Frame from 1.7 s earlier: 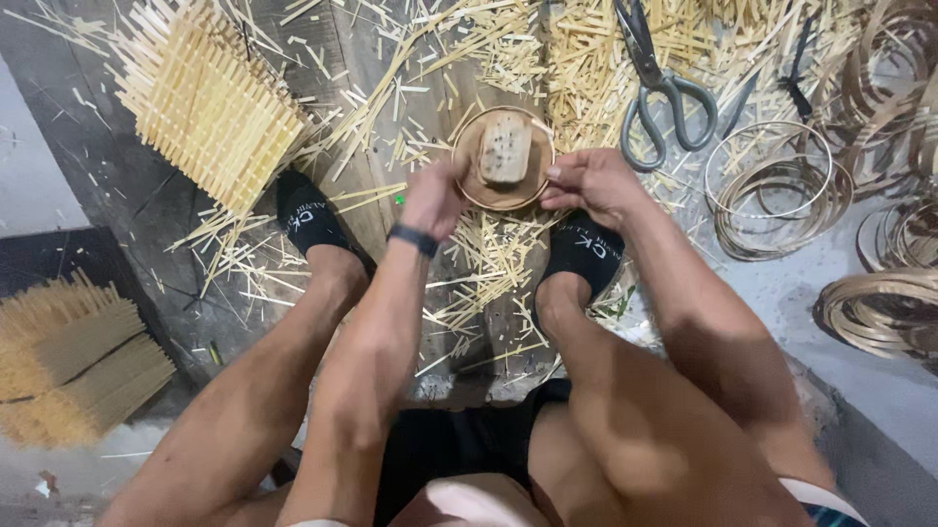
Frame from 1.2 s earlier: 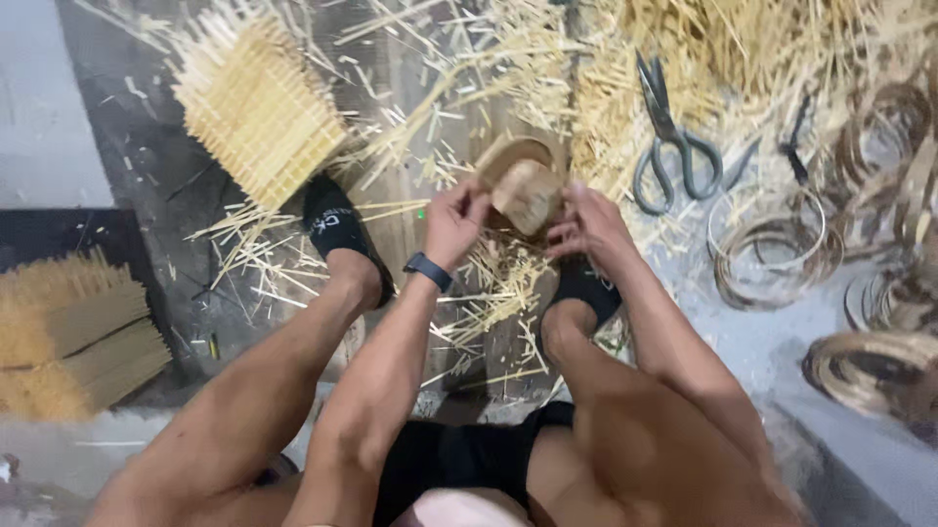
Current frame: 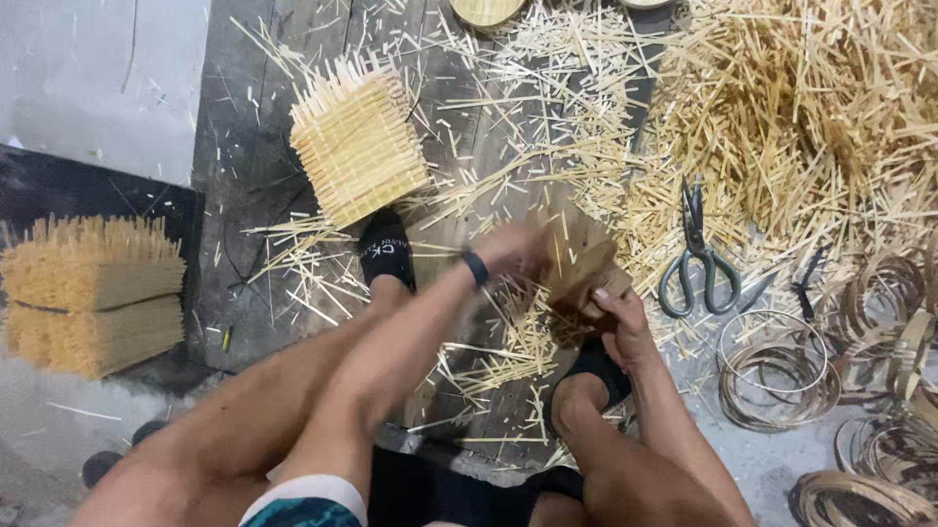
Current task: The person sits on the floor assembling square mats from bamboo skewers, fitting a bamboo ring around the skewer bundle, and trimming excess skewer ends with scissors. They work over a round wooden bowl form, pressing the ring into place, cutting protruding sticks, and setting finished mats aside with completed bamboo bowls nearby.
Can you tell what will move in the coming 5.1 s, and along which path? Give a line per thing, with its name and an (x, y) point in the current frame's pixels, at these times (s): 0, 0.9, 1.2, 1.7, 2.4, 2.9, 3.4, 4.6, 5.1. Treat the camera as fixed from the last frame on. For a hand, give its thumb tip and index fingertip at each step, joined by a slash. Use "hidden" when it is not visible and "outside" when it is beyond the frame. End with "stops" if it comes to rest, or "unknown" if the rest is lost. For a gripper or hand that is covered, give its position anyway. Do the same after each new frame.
round wooden mold with block handle: (589, 275) (549, 264) hidden hidden hidden hidden hidden hidden hidden
woven bamboo mat: (359, 142) (365, 100) (546, 257) stops
thin bamboo ring: (772, 350) (772, 350) (772, 350) (772, 350) (789, 361) (723, 318) (618, 330) (552, 264) (548, 257)
left hand: (542, 226)/(537, 237) (388, 152)/(392, 132) (533, 317)/(557, 297) (505, 261)/(496, 245) (497, 217)/(476, 181) (656, 289)/(677, 272) (600, 177)/(606, 252) (515, 233)/(515, 228) (509, 231)/(504, 224)
right hand: (606, 291)/(596, 277) (605, 264)/(599, 261) (600, 266)/(596, 270) (578, 280)/(593, 286) (746, 384)/(750, 380) (714, 334)/(750, 301) (602, 258)/(607, 249) (597, 260)/(605, 256) (594, 252)/(600, 251)

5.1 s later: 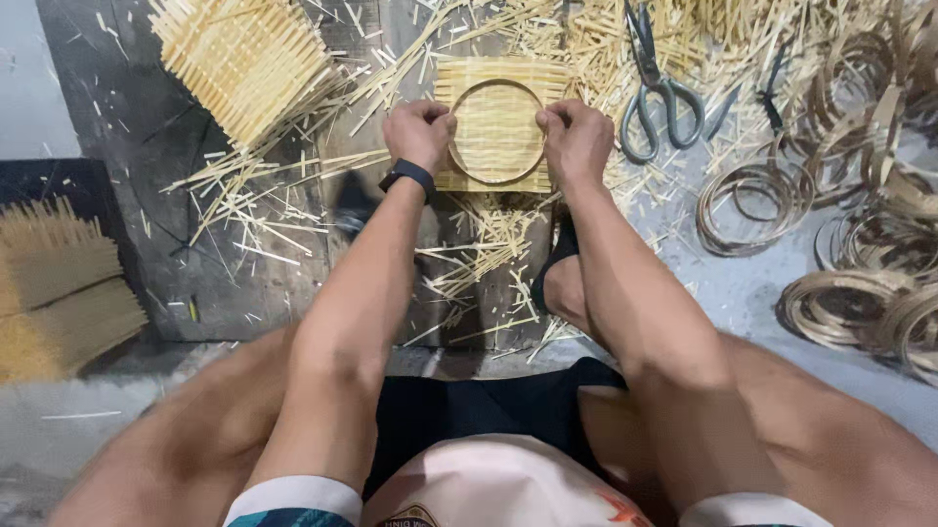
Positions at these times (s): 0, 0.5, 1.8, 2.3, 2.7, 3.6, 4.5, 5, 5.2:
round wooden mold with block handle: hidden hidden hidden hidden hidden (514, 96) (507, 118) stops
large metal scissors: (651, 79) (651, 79) (651, 79) (651, 79) (651, 79) (651, 79) (606, 130) (585, 113) (608, 111)
woven bamboo mat: (498, 126) (498, 126) (511, 127) (512, 129) (509, 127) (510, 116) stops
thin bamboo ring: (497, 132) (499, 132) (504, 135) (506, 137) (501, 132) (511, 113) stops
left hand: (449, 117)/(443, 110) (451, 115)/(449, 112) (512, 82)/(511, 79) (512, 83)/(511, 82) (512, 72)/(504, 82) (496, 141)/(500, 131) (527, 155)/(503, 80) (519, 150)/(491, 89) (504, 148)/(501, 87)
right hand: (544, 114)/(551, 112) (549, 113)/(554, 110) (491, 182)/(487, 199) (489, 175)/(488, 192) (528, 140)/(525, 156) (750, 106)/(760, 98) (598, 167)/(633, 141) (608, 145)/(637, 130) (613, 148)/(644, 134)

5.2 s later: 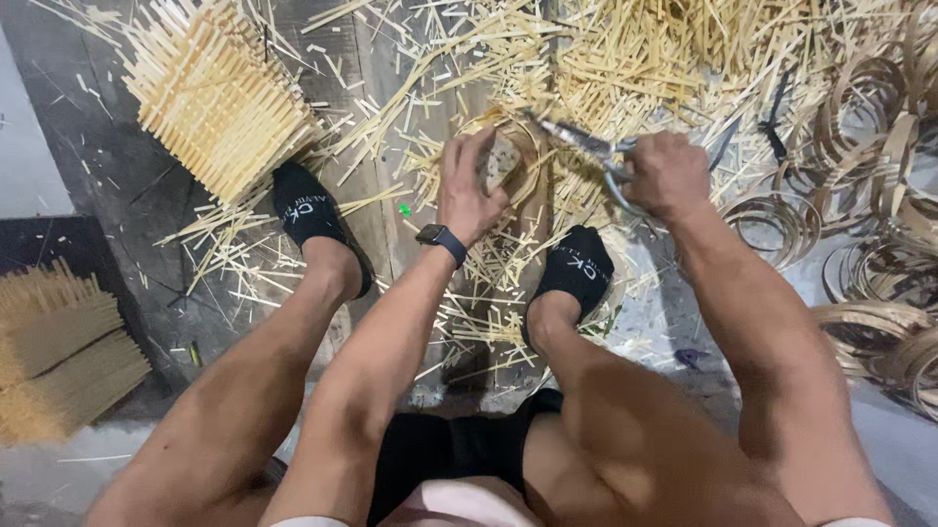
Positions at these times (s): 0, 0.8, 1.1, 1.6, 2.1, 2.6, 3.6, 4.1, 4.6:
round wooden mold with block handle: (501, 161) (493, 166) (493, 163) (495, 167) (503, 171) (508, 168) (512, 203) (511, 178) (508, 184)
large metal scissors: (601, 149) (583, 158) (581, 159) (582, 152) (570, 149) (576, 145) (657, 122) stops
woven bamboo mat: (501, 161) (493, 165) (492, 163) (494, 167) (502, 171) (507, 168) (511, 198) (509, 181) (497, 171)
thin bamboo ring: (501, 160) (493, 164) (492, 163) (493, 162) (501, 168) (507, 165) (511, 195) (508, 178) (497, 171)
left hand: (495, 187)/(489, 129) (515, 199)/(498, 144) (506, 205)/(518, 160) (510, 203)/(497, 143) (495, 201)/(523, 147) (503, 209)/(531, 175) (502, 152)/(499, 150) (471, 172)/(486, 177) (480, 170)/(475, 164)
right hand: (610, 178)/(641, 163) (602, 182)/(628, 164) (606, 171)/(622, 151) (601, 173)/(629, 156) (591, 174)/(627, 155) (605, 173)/(632, 152) (543, 181)/(548, 187) (548, 192)/(545, 204) (538, 190)/(551, 175)

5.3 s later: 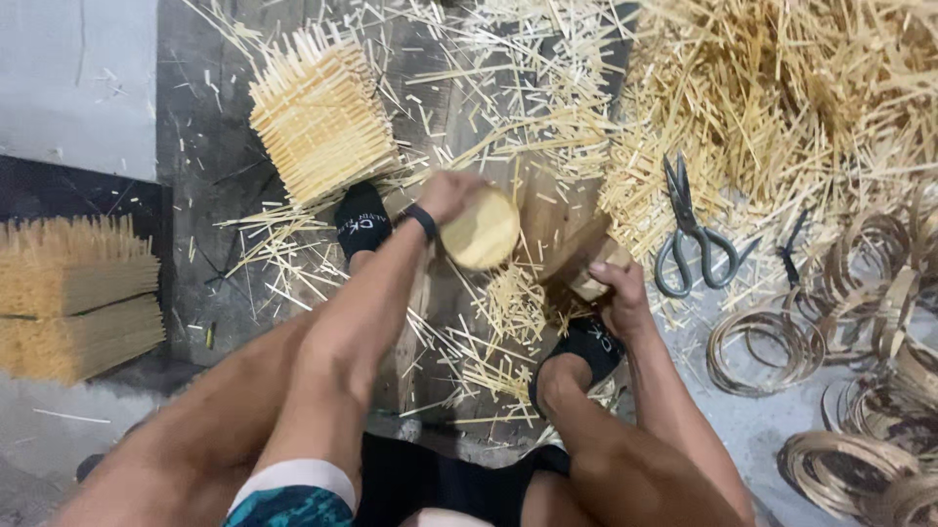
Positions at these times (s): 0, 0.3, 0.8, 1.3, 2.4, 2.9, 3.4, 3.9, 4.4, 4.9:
round wooden mold with block handle: (586, 263) (599, 261) (548, 238) (530, 228) hidden hidden hidden hidden hidden hidden
woven bamboo mat: (479, 228) (471, 148) outside stops
thin bamboo ring: (479, 228) (471, 148) outside stops
woven bamboo mat: (322, 117) (322, 117) (322, 117) (323, 109) (529, 221) (534, 249) stops
thin bamboo ring: hidden hidden hidden hidden hidden hidden (866, 302) (629, 355) (566, 278) (525, 227)
right hand: (600, 268)/(588, 253) (613, 269)/(602, 250) (594, 245)/(568, 238) (561, 250)/(556, 258) (559, 235)/(571, 225) (850, 297)/(890, 305) (841, 322)/(847, 312) (613, 308)/(623, 279) (497, 203)/(507, 189) (585, 172)/(581, 203)

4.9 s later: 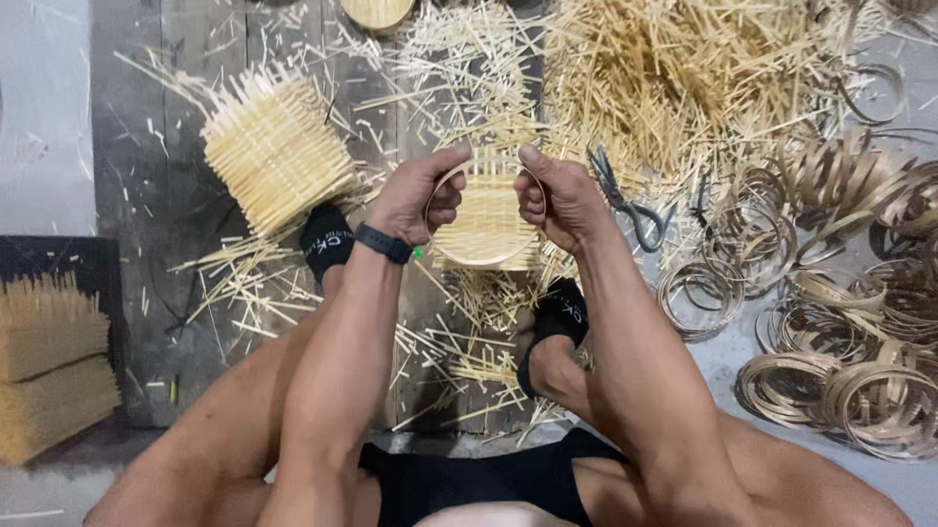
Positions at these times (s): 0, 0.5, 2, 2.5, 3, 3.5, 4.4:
woven bamboo mat: (487, 217) (487, 217) (487, 217) (491, 208) (494, 219) (492, 221) (507, 223)
thin bamboo ring: (488, 211) (485, 201) (477, 224) (479, 223) (483, 228) (485, 231) (491, 229)
left hand: (457, 156)/(449, 167) (439, 155)/(441, 164) (444, 218)/(433, 211) (465, 195)/(461, 184) (499, 168)/(489, 178) (496, 173)/(480, 184) (499, 253)/(501, 198)
right hand: (531, 152)/(532, 181) (530, 194)/(535, 191) (508, 213)/(519, 206) (511, 205)/(517, 229) (479, 254)/(474, 272) (505, 194)/(513, 213) (610, 255)/(638, 230)

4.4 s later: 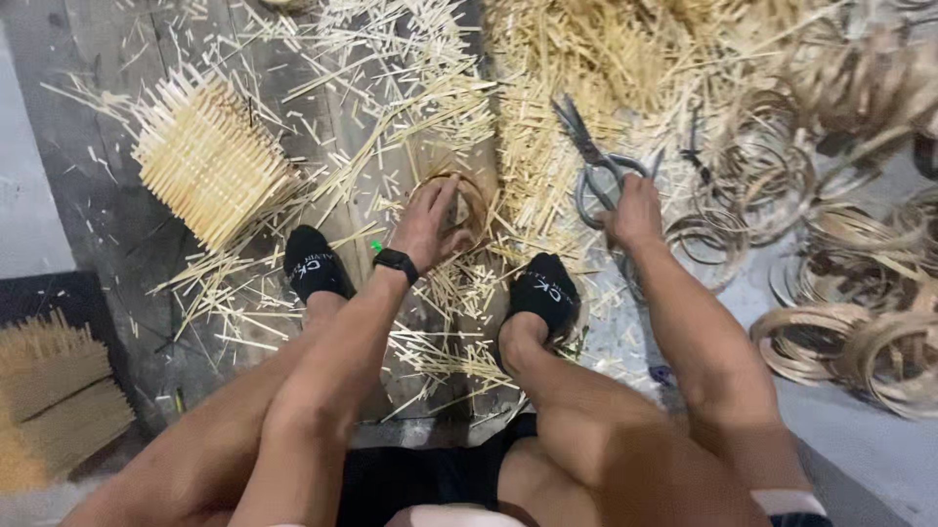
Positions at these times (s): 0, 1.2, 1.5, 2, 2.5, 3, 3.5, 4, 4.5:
large metal scissors: (596, 160) (546, 198) (551, 196) (544, 193) (528, 189) stops
woven bamboo mat: (451, 209) (457, 191) (456, 195) (455, 191) (462, 200) (456, 199) (450, 202) stops
left hand: (465, 233)/(456, 175) (476, 216)/(442, 174) (467, 220)/(457, 174) (489, 214)/(458, 168) (481, 233)/(457, 183) (480, 239)/(468, 177) (460, 237)/(459, 190) (476, 228)/(453, 191) (463, 239)/(468, 201)
right hand: (596, 214)/(626, 181) (564, 220)/(581, 199) (566, 220)/(592, 200) (556, 214)/(589, 197) (555, 213)/(583, 193) (566, 201)/(577, 190) (559, 213)/(577, 206) (551, 212)/(569, 198) (550, 208)/(571, 196)

